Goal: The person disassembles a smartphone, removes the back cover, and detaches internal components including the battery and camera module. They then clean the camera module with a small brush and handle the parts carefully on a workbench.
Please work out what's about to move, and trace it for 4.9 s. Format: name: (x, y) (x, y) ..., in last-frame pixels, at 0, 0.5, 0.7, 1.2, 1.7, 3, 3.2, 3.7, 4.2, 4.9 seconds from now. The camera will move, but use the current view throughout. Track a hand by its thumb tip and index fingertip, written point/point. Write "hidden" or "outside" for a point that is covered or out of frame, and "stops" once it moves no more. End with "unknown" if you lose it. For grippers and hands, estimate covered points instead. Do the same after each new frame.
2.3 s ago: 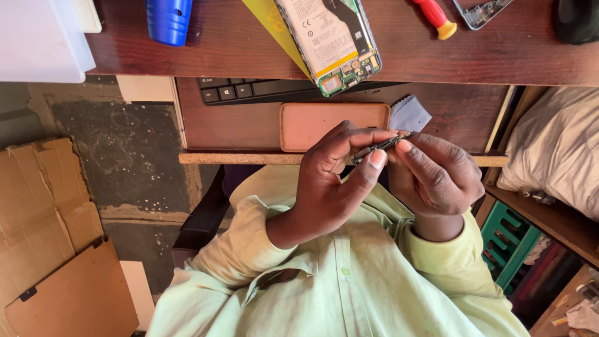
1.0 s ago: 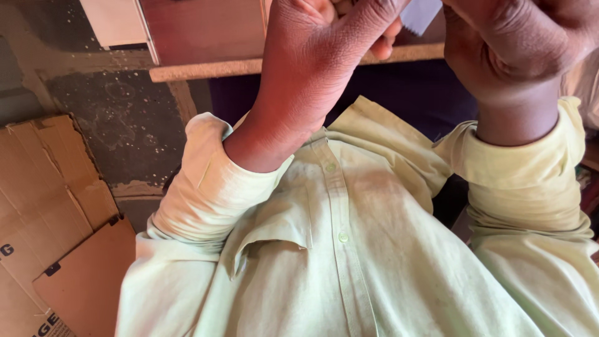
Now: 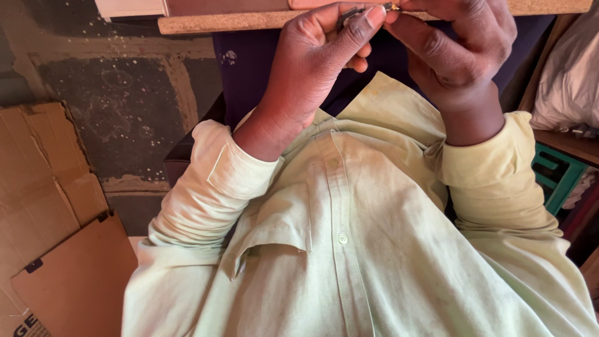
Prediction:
small black phone speaker module: (367, 11) (351, 44) (344, 37) (332, 36) (347, 39) (385, 69) (382, 57) (342, 6) (350, 32) (347, 18)
left hand: (372, 16)/(386, 16) (361, 45)/(369, 42) (344, 40)/(354, 40) (332, 37)/(342, 32) (349, 40)/(358, 43) (392, 70)/(396, 75) (387, 56)/(393, 60) (343, 6)/(353, 16) (350, 31)/(358, 38) (349, 22)/(359, 29)
right hand: (400, 24)/(392, 18) (377, 48)/(377, 45) (435, 12)/(437, 21) (395, 59)/(412, 41) (378, 58)/(400, 24) (408, 6)/outside (406, 4)/outside (420, 2)/outside outside outside

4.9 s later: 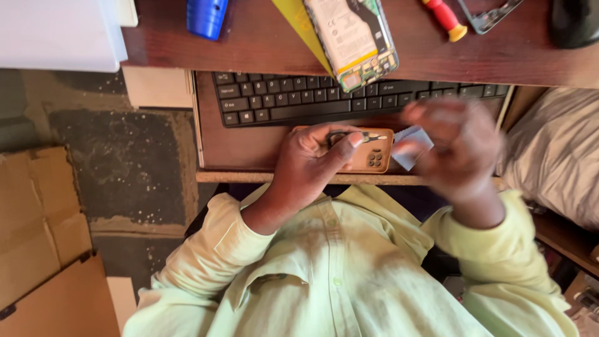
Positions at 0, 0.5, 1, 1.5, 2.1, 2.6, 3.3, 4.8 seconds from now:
small black phone speaker module: (354, 138) (363, 147) (361, 144) (371, 148) (385, 154) (387, 158) (391, 165) (388, 164)
left hand: (356, 143)/(361, 144) (372, 151)/(379, 147) (368, 149)/(377, 145) (370, 154)/(381, 154) (373, 164)/(389, 155) (372, 162)/(388, 163) (380, 172)/(395, 161) (375, 167)/(393, 164)
right hand: (396, 132)/(421, 108) (376, 148)/(390, 141) (379, 142)/(390, 144) (386, 151)/(402, 155) (399, 153)/(420, 154) (405, 160)/(421, 161) (401, 159)/(417, 165) (392, 162)/(411, 169)

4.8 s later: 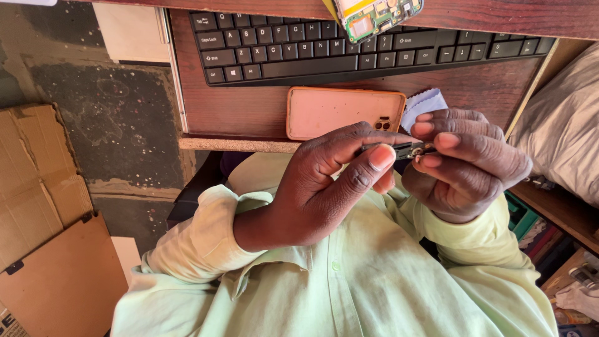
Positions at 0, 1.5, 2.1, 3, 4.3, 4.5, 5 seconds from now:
small black phone speaker module: (399, 151) (399, 151) (399, 152) (414, 198) (410, 194) (409, 195) (406, 191)
left hand: (383, 158)/(405, 152) (394, 169)/(408, 145) (396, 172)/(410, 142) (397, 214)/(429, 179) (401, 211)/(425, 180) (400, 210)/(424, 180) (397, 206)/(419, 177)
right hand: (403, 147)/(425, 157) (412, 150)/(434, 149) (418, 149)/(439, 146) (428, 195)/(445, 191) (386, 198)/(438, 191) (391, 201)/(437, 191) (400, 188)/(433, 183)

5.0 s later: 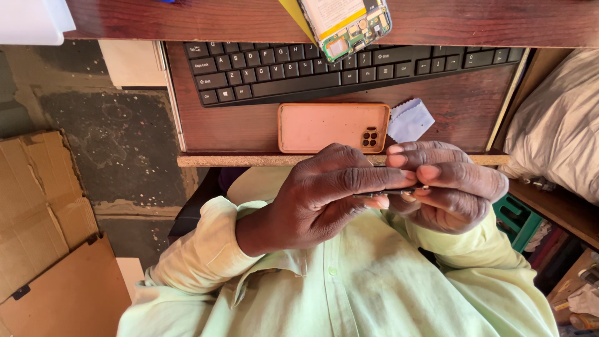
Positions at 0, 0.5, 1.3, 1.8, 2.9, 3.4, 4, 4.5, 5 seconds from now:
small black phone speaker module: (391, 192) (390, 191) (376, 168) (361, 151) (358, 154) (357, 157) (348, 163) (357, 153) (359, 160)
left hand: (384, 207)/(400, 177) (382, 205)/(401, 176) (369, 182)/(386, 151) (364, 163)/(374, 140) (369, 161)/(371, 152) (370, 166)/(370, 153) (363, 171)/(361, 161) (359, 162)/(375, 152) (379, 179)/(378, 161)
right hand: (388, 189)/(418, 183) (391, 188)/(412, 182) (403, 164)/(447, 146) (390, 154)/(421, 140) (384, 155)/(399, 151) (377, 155)/(388, 163) (377, 165)/(396, 159) (389, 148)/(407, 139) (399, 151)/(409, 150)

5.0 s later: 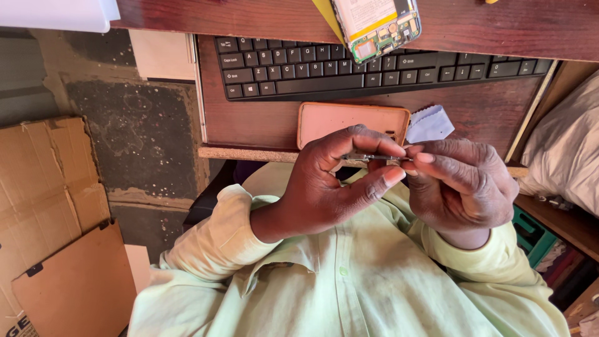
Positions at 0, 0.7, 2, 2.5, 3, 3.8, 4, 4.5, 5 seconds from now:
small black phone speaker module: (376, 158) (374, 165) (353, 80) (351, 87) (356, 77) (363, 79) (362, 82) stops
white-handled craft knife: hidden hidden hidden hidden outside (496, 110) (466, 116) (472, 97) (444, 98)
left hand: (396, 177)/(395, 160) (389, 175)/(390, 162) (363, 79)/(357, 69) (363, 87)/(358, 77) (361, 84)/(354, 74) (365, 83)/(358, 75) (365, 85)/(357, 79) (359, 85)/(353, 84) (361, 90)/(352, 84)
right hand: (416, 152)/(427, 151) (410, 161)/(422, 159) outside unknown

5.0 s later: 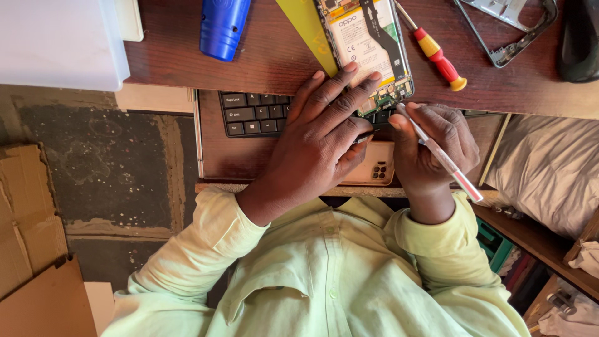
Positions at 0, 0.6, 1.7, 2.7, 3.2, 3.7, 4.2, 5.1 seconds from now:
small black phone speaker module: (363, 137) (366, 135) (364, 134) (364, 134) (365, 136) (386, 145) (406, 160) (405, 166)
white-handled craft knife: (440, 154) (405, 160) (428, 158) (446, 155) (465, 161) (477, 173) (465, 184) (458, 182)
left hand: (365, 141)/(358, 136) (359, 141)/(358, 130) (360, 141)/(359, 130) (359, 137)/(358, 132) (370, 138)/(366, 133) (397, 155)/(403, 150) (408, 175)/(419, 160) (408, 181)/(421, 164)
right hand: (389, 112)/(415, 107) (380, 111)/(396, 112) (392, 109)/(413, 115) (414, 106)/(438, 110) (433, 130)/(456, 124) (472, 181)/(466, 169) (458, 188)/(453, 176) (448, 185)/(445, 173)

